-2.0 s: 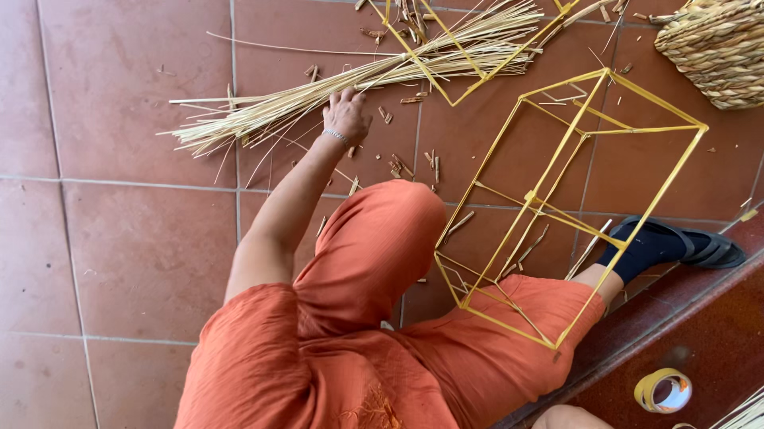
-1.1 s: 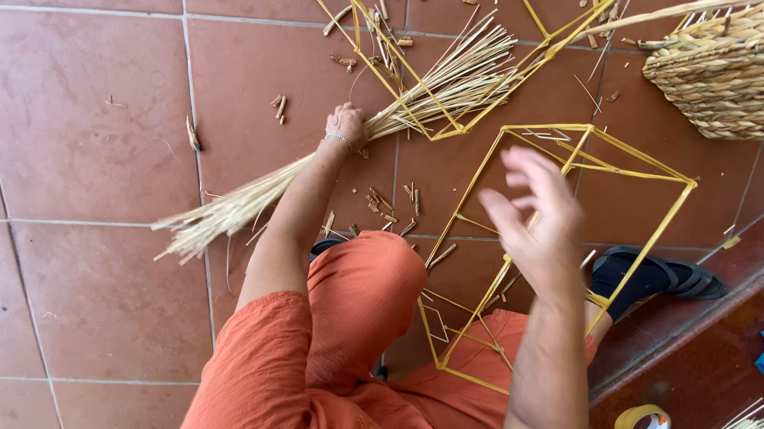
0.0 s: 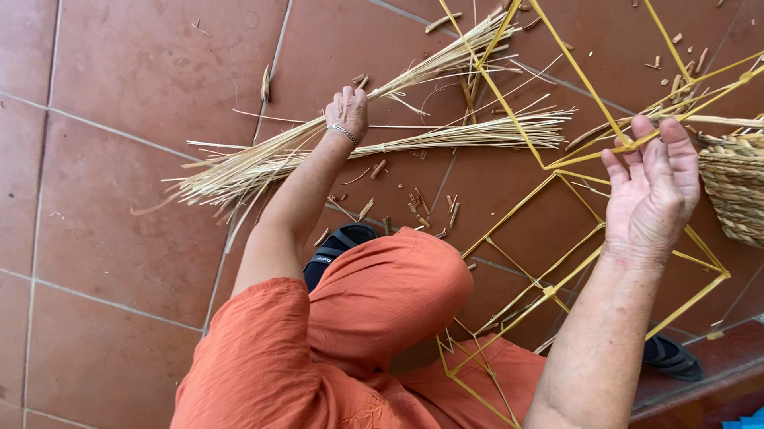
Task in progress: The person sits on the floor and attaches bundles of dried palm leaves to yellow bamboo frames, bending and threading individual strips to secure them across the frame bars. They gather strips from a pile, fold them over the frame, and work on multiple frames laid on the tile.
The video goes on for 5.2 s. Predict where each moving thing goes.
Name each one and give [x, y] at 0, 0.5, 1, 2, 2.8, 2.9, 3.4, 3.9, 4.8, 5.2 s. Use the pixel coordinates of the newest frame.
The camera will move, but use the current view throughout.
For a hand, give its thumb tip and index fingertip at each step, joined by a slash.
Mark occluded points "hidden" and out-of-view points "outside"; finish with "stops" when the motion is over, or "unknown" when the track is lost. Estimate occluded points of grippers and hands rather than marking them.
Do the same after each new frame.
tied bundle of dried palm strips: [352, 105] [287, 69] [282, 82] stops
tied bundle of dried palm strips: [376, 148] [376, 148] [376, 148] [279, 181] [260, 150] [283, 189] [433, 241] [427, 238] [34, 220] outside
yellow box-shaped frame: [567, 286] [567, 286] [567, 286] [567, 286] [567, 286] [567, 286] [567, 286] [567, 286] [618, 329] [680, 375]
yellow box-shaped frame: [585, 60] [605, 57] [605, 55] [610, 45] [519, 65] stops
left hand: [365, 104]/[363, 92] [324, 71]/[328, 68] [336, 108]/[336, 89] [311, 180]/[304, 172] [369, 151]/[348, 133] [387, 194]/[369, 174] [366, 284]/[376, 259] [444, 201]/[447, 203] [88, 5]/[107, 25] outside/[30, 107]
right hand: [663, 144]/[673, 126] [728, 148]/[719, 125] [742, 152]/[727, 129] [704, 147]/[678, 122] [462, 234]/[496, 210] [444, 247]/[484, 210] [457, 286]/[451, 267] [441, 299]/[461, 284] [621, 386]/[612, 370] outside

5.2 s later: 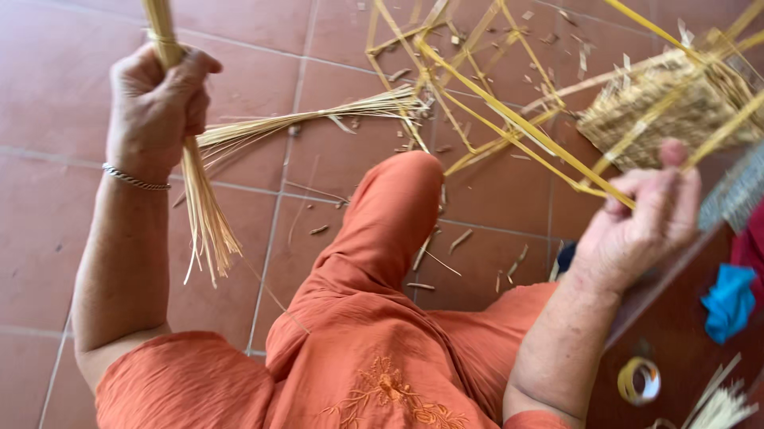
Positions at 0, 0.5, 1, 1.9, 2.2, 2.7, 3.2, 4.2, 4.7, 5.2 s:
tied bundle of dried palm strips: [171, 66] [114, 173] [154, 176] [200, 136] [213, 124] [260, 92] [308, 98] [394, 114] stops
yellow box-shaped frame: [597, 83] [238, 85] [210, 75] [215, 88] stops
yellow box-shaped frame: [460, 77] [460, 77] [460, 77] [462, 58] [477, 61] [568, 151] [549, 167] [506, 209] [517, 206] [504, 210]
left hand: [200, 57]/[209, 74] [109, 166]/[132, 168] [150, 179]/[169, 178] [201, 135]/[214, 138] [212, 125]/[227, 128] [272, 101]/[277, 95] [323, 116]/[323, 110] [402, 119]/[393, 135] stops
right hand: [660, 170]/[642, 175] [334, 114]/[324, 111] [259, 106]/[257, 138] [467, 120]/[472, 130] [565, 107]/[568, 114] [613, 223]/[622, 229] [581, 237]/[592, 240] [539, 254]/[551, 253] [490, 221]/[485, 221] [434, 259]/[438, 252]

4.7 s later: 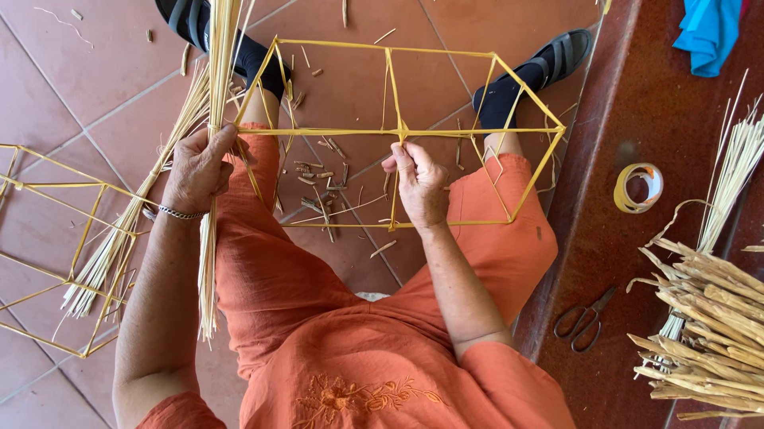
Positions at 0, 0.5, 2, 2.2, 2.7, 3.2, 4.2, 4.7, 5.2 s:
tied bundle of dried palm strips: [215, 131] [210, 132] [188, 132] [181, 127] [176, 124] [216, 130] [251, 122] [236, 120] [223, 148]
yellow box-shaped frame: [396, 136] [394, 137] [371, 129] [380, 128] [372, 127] [396, 128] [396, 129] [397, 129] [406, 63]
left hand: [227, 126]/[237, 146] [222, 122]/[233, 143] [195, 128]/[208, 142] [188, 125]/[201, 141] [185, 123]/[200, 138] [226, 129]/[233, 140] [252, 122]/[264, 135] [252, 118]/[258, 129] [242, 163]/[245, 162]
right hand: [396, 150]/[394, 150] [384, 210]/[384, 198] [514, 139]/[510, 138] [526, 136]/[532, 144] [497, 180]/[507, 186] [521, 181]/[537, 169] [368, 117]/[364, 102] [549, 90]/[564, 90] [549, 167]/[541, 154]

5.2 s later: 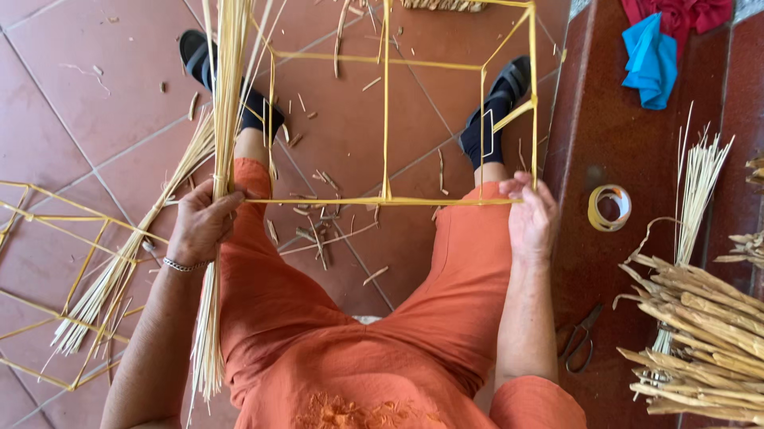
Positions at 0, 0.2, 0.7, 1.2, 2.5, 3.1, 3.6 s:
tied bundle of dried palm strips: [222, 181] [232, 214] [226, 235] [212, 228] [275, 244] [239, 233] [145, 264]
yellow box-shaped frame: [388, 101] [391, 134] [384, 154] [382, 147] [387, 143] stops
single long palm strip: hidden hidden hidden hidden [378, 132] [483, 90] [500, 125]
left hand: [240, 195]/[242, 193] [249, 222]/[251, 219] [247, 240]/[250, 238] [218, 232]/[226, 224] [270, 250]/[280, 255] [233, 242]/[242, 245] [149, 265]/[150, 264]
right hand: [526, 191]/[517, 179] [514, 229]/[510, 215] [504, 225]/[524, 212] [379, 229]/[387, 238] [377, 137]/[365, 141] [535, 57]/[533, 55] [620, 26]/[621, 22]

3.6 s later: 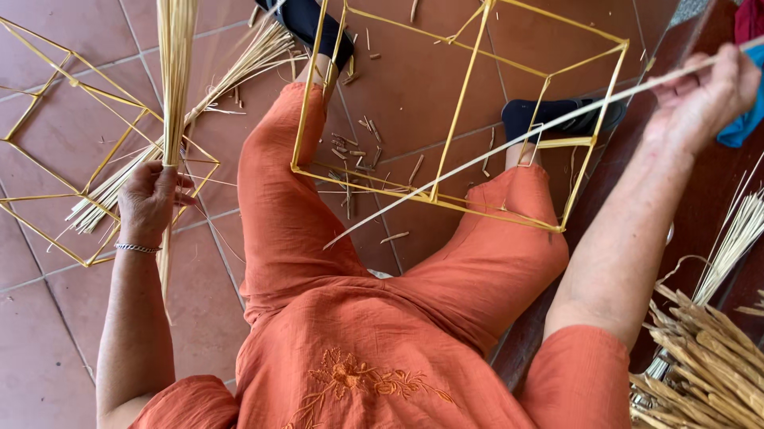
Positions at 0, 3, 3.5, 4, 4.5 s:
tied bundle of dried palm strips: [171, 164] [237, 147] [237, 147] [237, 147] [262, 180]
single long palm strip: [561, 120] [475, 124] [430, 113] [323, 86] [428, 145]
left hand: [175, 166]/[175, 165] [407, 240]/[413, 218] [397, 253]/[399, 231] [294, 211]/[301, 193] [270, 191]/[268, 191]

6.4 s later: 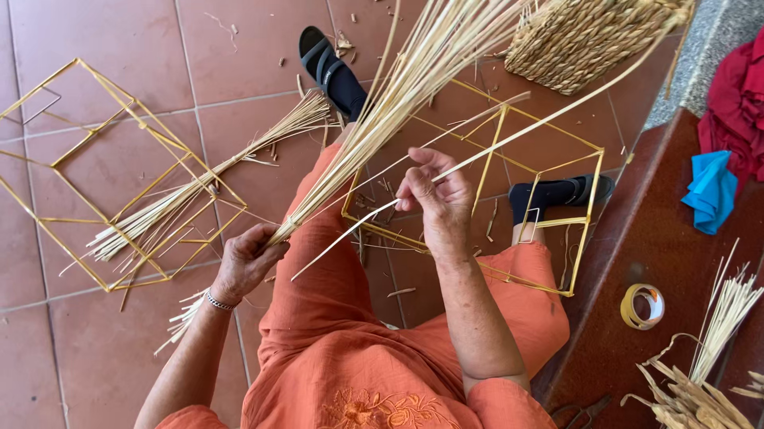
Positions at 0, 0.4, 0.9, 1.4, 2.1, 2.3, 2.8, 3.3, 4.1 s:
tied bundle of dried palm strips: [284, 231] [285, 231] [127, 203] [36, 264] [111, 224] [123, 222] [135, 240] [165, 206] [273, 224]
single long palm strip: [495, 147] [449, 140] [455, 128] [426, 113] [444, 120] [405, 71] [387, 92] [447, 168] [450, 196]
single thin palm strip: [436, 138] [427, 150] [332, 169] [356, 114] [314, 186] [327, 149] [246, 204] stops
left hand: [285, 247]/[285, 236] [288, 244]/[286, 233] [135, 217]/[132, 221] [37, 261]/[45, 263] [103, 228]/[124, 226] [114, 230]/[139, 231] [137, 249]/[140, 243] [169, 203]/[161, 201] [279, 225]/[277, 221]
right hand: [412, 173]/[416, 158] [410, 152]/[410, 149] [468, 77]/[468, 86] [435, 58]/[437, 70] [428, 49]/[429, 61] [379, 76]/[384, 77] [363, 90]/[378, 66] [449, 125]/[436, 118] [451, 161]/[440, 155]

